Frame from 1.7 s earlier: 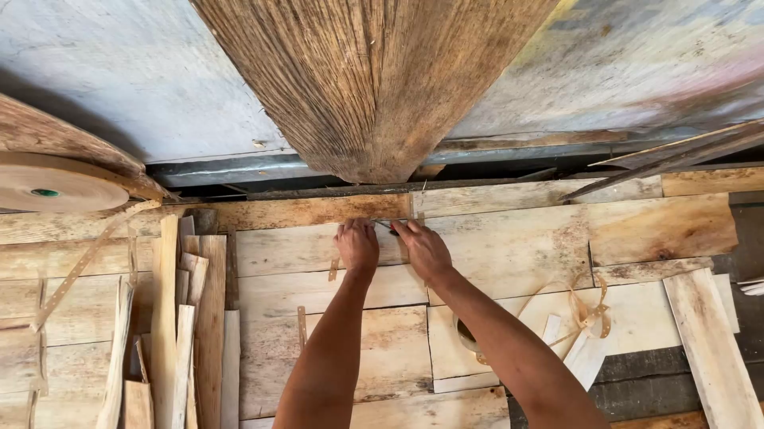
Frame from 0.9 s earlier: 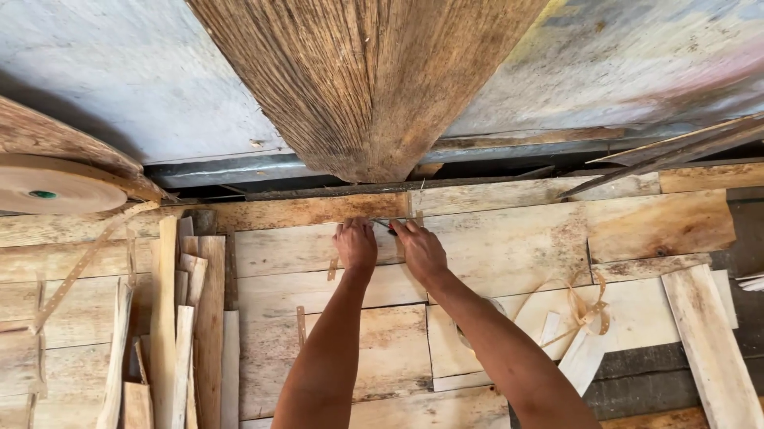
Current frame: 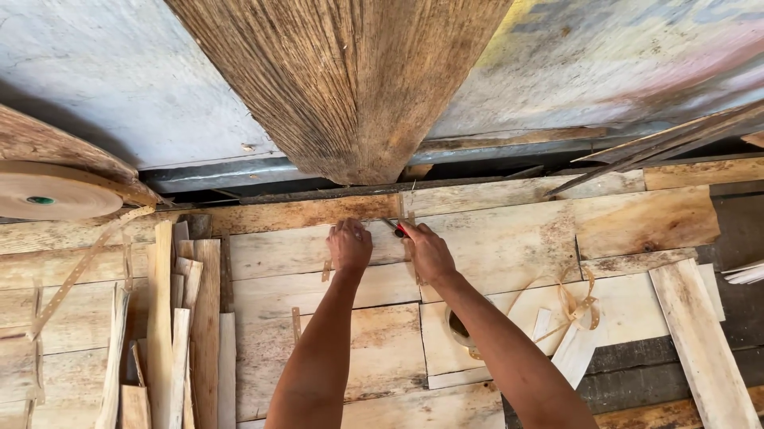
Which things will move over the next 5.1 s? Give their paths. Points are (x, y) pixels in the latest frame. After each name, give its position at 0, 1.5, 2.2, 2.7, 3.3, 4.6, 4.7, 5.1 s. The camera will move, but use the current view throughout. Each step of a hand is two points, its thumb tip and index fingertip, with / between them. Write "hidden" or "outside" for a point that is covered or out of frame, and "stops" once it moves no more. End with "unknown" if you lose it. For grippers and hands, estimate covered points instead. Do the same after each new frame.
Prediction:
red utility knife: (399, 230) (377, 279) (363, 240) (348, 237) (384, 270) outside outside outside
left hand: (361, 231)/(360, 230) (336, 255)/(337, 254) (341, 240)/(341, 229) (343, 236)/(342, 239) (363, 272)/(368, 268) outside outside outside
right hand: (405, 239)/(402, 219) (378, 289)/(375, 273) (358, 241)/(360, 239) (350, 241)/(354, 239) (373, 274)/(370, 270) outside outside outside

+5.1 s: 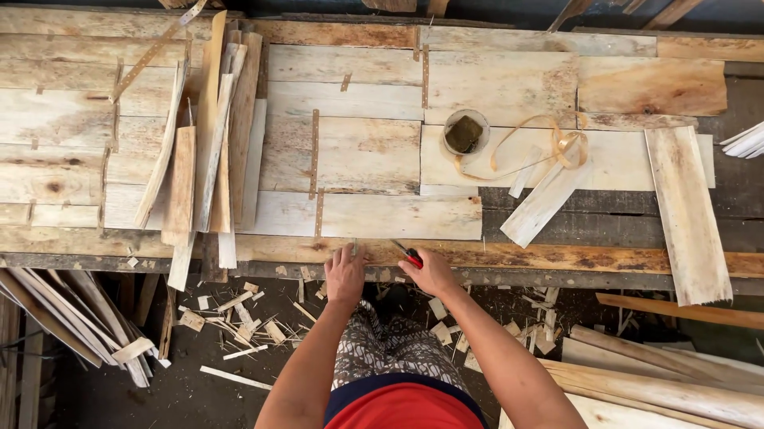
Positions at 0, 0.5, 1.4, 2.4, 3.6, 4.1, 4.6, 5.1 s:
red utility knife: (411, 256) (393, 249) (384, 240) (377, 233) stops
right hand: (400, 264)/(415, 267) (395, 258)/(395, 247) (393, 245)/(381, 233) (389, 235)/(376, 227) stops

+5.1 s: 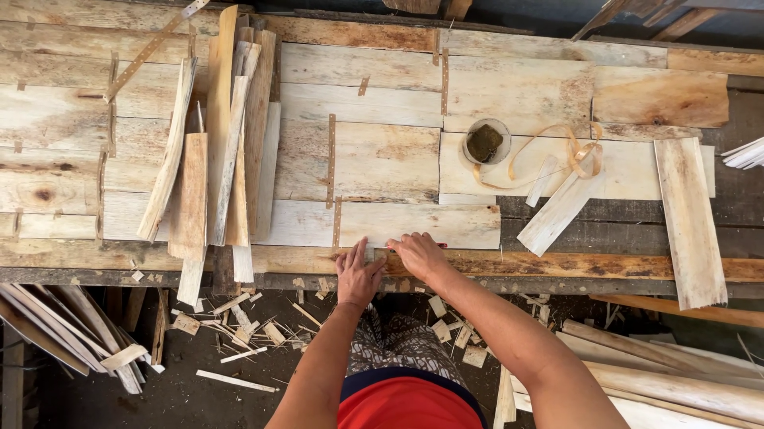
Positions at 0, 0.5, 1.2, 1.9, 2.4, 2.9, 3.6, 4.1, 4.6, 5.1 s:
red utility knife: (392, 248) (394, 247) (397, 246) (404, 248) (410, 248) (423, 248) (439, 244) (400, 247) stops
left hand: (382, 271)/(385, 259) (382, 271)/(385, 259) (381, 271)/(384, 260) (381, 270)/(383, 259) (381, 269)/(384, 258) (381, 269)/(383, 258) (381, 268)/(383, 258) (382, 269)/(373, 253) (383, 268)/(373, 254) (383, 268)/(375, 248)
right hand: (408, 248)/(390, 240) (407, 249)/(392, 242) (411, 249)/(395, 242) (418, 250)/(402, 242) (425, 251)/(406, 242) (439, 250)/(420, 242) (459, 248)/(440, 238) (418, 248)/(399, 240) stops

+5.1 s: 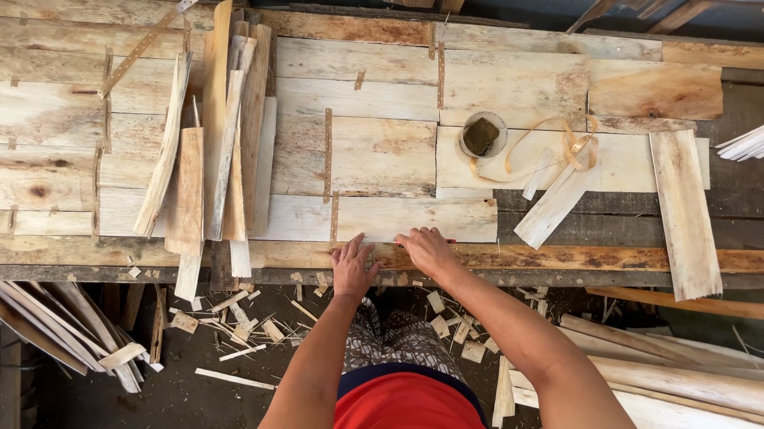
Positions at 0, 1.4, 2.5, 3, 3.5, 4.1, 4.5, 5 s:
red utility knife: (400, 243) (415, 239) (398, 243) (407, 237) (422, 235) (429, 225) (473, 212) (486, 209)
left hand: (379, 264)/(371, 244) (379, 264)/(367, 258) (376, 266)/(378, 257) (374, 270)/(371, 265) (382, 259)/(371, 249) (420, 241)/(415, 212) (424, 238)/(417, 212) (425, 240)/(423, 206)
right hand: (419, 245)/(400, 236) (412, 243)/(412, 249) (387, 253)/(406, 245) (395, 243)/(409, 245) (416, 241)/(425, 219) (420, 230)/(425, 228) (468, 215)/(473, 213) (473, 211)/(487, 207)

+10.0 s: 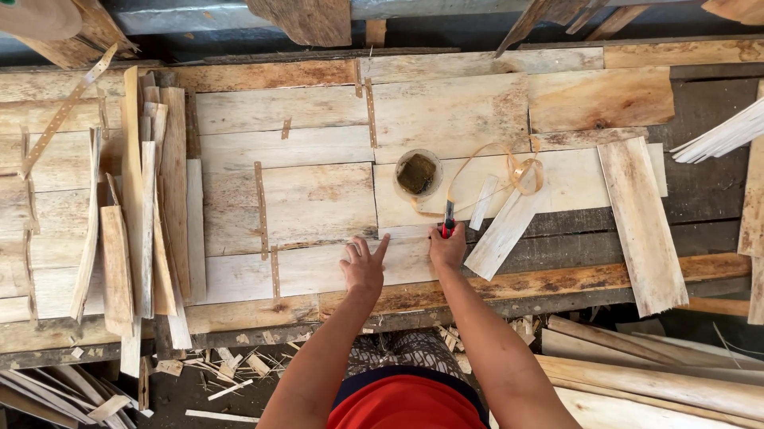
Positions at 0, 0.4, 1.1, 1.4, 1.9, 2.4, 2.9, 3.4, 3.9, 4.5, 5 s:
red utility knife: (448, 224) (446, 228) (445, 229) (445, 229) (447, 230) (442, 227) (417, 229) (425, 202) (417, 218) (441, 223) (481, 235)
plastic cup with sponge: (418, 173) (418, 173) (418, 173) (418, 173) (418, 173) (418, 173) (418, 173) (455, 170) (475, 178) stops
curled strip of brown paper tape: (523, 174) (523, 174) (523, 174) (523, 174) (523, 174) (523, 174) (523, 174) (523, 174) (523, 174) (523, 174) (518, 189)
left hand: (381, 267)/(386, 233) (381, 268)/(386, 233) (383, 268)/(386, 233) (383, 268)/(387, 233) (384, 269)/(387, 233) (385, 269)/(387, 234) (383, 273)/(385, 236) (375, 263)/(389, 231) (383, 271)/(386, 233) (385, 271)/(385, 240) (396, 256)/(381, 245)
right hand: (430, 227)/(444, 228) (429, 234)/(443, 231) (431, 234)/(445, 228) (432, 235)/(446, 226) (435, 237)/(446, 230) (429, 236)/(444, 222) (409, 235)/(417, 221) (414, 195)/(424, 196) (407, 224)/(418, 214) (430, 230)/(448, 212) (471, 230)/(488, 225)

